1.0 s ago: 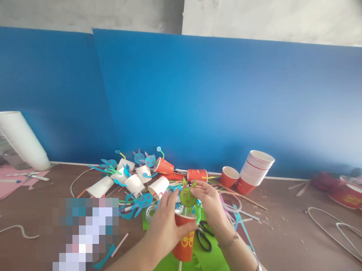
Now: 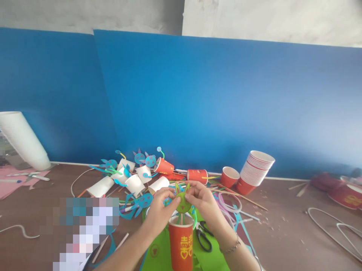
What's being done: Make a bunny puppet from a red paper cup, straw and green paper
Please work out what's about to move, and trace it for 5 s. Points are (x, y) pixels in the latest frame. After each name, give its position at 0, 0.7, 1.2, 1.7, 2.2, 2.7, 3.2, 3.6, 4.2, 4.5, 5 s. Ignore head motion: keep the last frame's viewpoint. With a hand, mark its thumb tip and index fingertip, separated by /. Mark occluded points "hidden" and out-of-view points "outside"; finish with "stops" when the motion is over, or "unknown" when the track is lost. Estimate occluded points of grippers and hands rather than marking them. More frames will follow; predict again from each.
red paper cup puppet with green bunny head: (182, 244) (183, 242) (181, 239) (179, 224) (180, 218) (182, 223) (178, 222) (177, 224) (160, 209) (160, 211) (165, 224)
small green paper paw circle: (154, 251) (154, 251) (154, 251) (154, 251) (154, 251) (154, 251) (154, 251) (154, 251) (154, 251) (156, 252) (182, 219)
left hand: (178, 198)/(177, 202) (177, 194)/(175, 200) (177, 191)/(175, 198) (175, 190)/(170, 178) (188, 209)/(182, 185) (179, 192)/(185, 190) (178, 192)/(176, 194) (178, 194)/(176, 193) (163, 179)/(164, 175) (164, 180)/(166, 177) (168, 193)/(169, 187)
right hand: (184, 194)/(185, 184) (182, 192)/(183, 200) (184, 192)/(181, 190) (189, 187)/(189, 196) (188, 187)/(184, 187) (186, 188)/(183, 192) (186, 190)/(186, 195) (185, 191)/(183, 194) (158, 252)/(152, 237) (162, 257)/(157, 253) (190, 223)/(184, 226)

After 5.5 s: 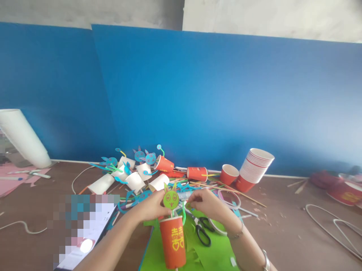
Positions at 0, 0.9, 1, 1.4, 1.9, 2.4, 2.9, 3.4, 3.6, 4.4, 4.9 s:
small green paper paw circle: (188, 203) (186, 196) hidden hidden hidden hidden hidden hidden hidden (170, 201) (170, 200)
white tape roll: (220, 224) (220, 224) (220, 224) (215, 209) hidden hidden hidden hidden hidden hidden hidden
left hand: (172, 212)/(176, 200) (184, 206)/(186, 199) (187, 207)/(187, 202) (184, 205)/(185, 203) (181, 206)/(185, 187) (179, 200)/(183, 196) (178, 195)/(179, 200) (179, 197)/(180, 202) (178, 198)/(181, 203) (175, 186)/(179, 192) (166, 183)/(173, 181)
right hand: (194, 205)/(188, 207) (191, 197)/(189, 195) (203, 205)/(205, 211) (215, 215)/(210, 214) (186, 196)/(183, 200) (188, 198)/(181, 200) (186, 199)/(182, 209) (185, 199)/(183, 212) (182, 198)/(187, 213) (186, 188)/(185, 196) (185, 198)/(182, 203)

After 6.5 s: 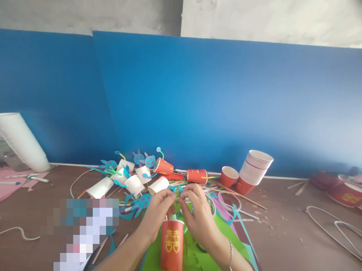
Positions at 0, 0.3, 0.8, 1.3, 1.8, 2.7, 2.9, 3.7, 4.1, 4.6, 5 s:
left hand: (178, 193)/(176, 203) (176, 192)/(176, 202) (179, 196)/(179, 206) (180, 196)/(180, 204) (182, 198)/(180, 205) (182, 198)/(180, 206) (183, 200)/(180, 208) (178, 199)/(179, 205) (179, 197)/(180, 204) (181, 199)/(179, 206) (178, 197)/(178, 203)
right hand: (184, 199)/(181, 204) (184, 198)/(182, 202) (184, 198)/(182, 203) (184, 196)/(185, 197) (186, 199)/(185, 205) (183, 196)/(186, 204) (184, 194)/(186, 204) (183, 198)/(179, 202) (185, 194)/(181, 192) (183, 197)/(186, 206) (183, 198)/(179, 200)

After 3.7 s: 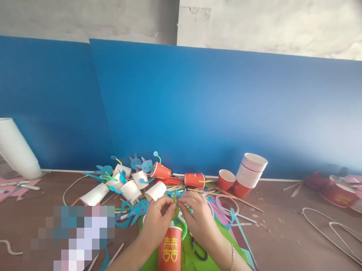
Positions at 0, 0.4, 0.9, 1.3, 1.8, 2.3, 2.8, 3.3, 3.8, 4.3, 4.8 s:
small green paper paw circle: (176, 201) (176, 199) (177, 201) (175, 200) (176, 202) (177, 203) (173, 200) (176, 199) (179, 201) (188, 212) (190, 218)
left hand: (176, 205)/(176, 211) (176, 203)/(177, 209) (178, 205)/(177, 212) (175, 202)/(175, 209) (175, 205)/(177, 211) (176, 206)/(177, 213) (174, 202)/(171, 208) (176, 200)/(173, 203) (177, 202)/(175, 209) (168, 212)/(166, 203) (177, 232)/(155, 234)
right hand: (180, 203)/(176, 207) (182, 199)/(178, 197) (181, 203)/(183, 212) (181, 203)/(176, 206) (181, 204)/(177, 211) (182, 205)/(178, 212) (192, 202)/(188, 198) (183, 202)/(183, 206) (181, 198)/(183, 204) (191, 213)/(188, 212) (193, 219)/(190, 219)

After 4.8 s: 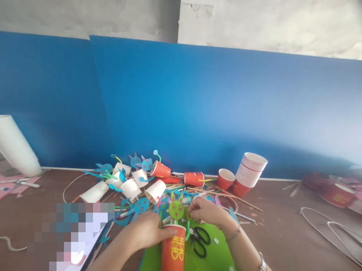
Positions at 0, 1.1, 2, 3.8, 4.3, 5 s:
red paper cup puppet with green bunny head: (174, 248) (173, 248) (173, 248) (167, 230) (165, 229) (163, 228)
small green paper paw circle: (189, 216) (189, 217) (187, 210) (182, 199) (179, 199) (176, 200)
left hand: (176, 230)/(154, 231) (175, 229)/(153, 242) (175, 227)/(152, 242) (172, 214)/(167, 195) unknown
right hand: (192, 217)/(190, 217) (192, 218)/(190, 220) (189, 218)/(184, 207) (195, 202)/(191, 205) (188, 231)/(181, 234) (191, 220)/(185, 226)

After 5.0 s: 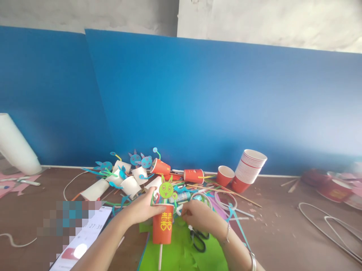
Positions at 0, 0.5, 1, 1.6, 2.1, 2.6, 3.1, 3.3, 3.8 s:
red paper cup puppet with green bunny head: (163, 224) (161, 222) (166, 222) (166, 225) (155, 221) (149, 222) (149, 226) (145, 233) (150, 231)
small green paper paw circle: (175, 196) (174, 196) hidden hidden (168, 190) (160, 191) (163, 194) (163, 195) (166, 200)
left hand: (166, 207)/(158, 187) (162, 207)/(154, 185) (162, 204)/(156, 183) (175, 217)/(171, 210) (161, 202)/(146, 208) (152, 203)/(145, 210) (151, 207)/(144, 213) (151, 208)/(145, 214) (158, 209)/(155, 214)
right hand: (190, 216)/(185, 222) (195, 198)/(190, 200) (195, 219)/(194, 225) (206, 199)/(203, 203) (194, 209)/(190, 213) (187, 213)/(184, 214) (187, 208)/(182, 212) (187, 208)/(183, 214) (206, 203)/(203, 209)

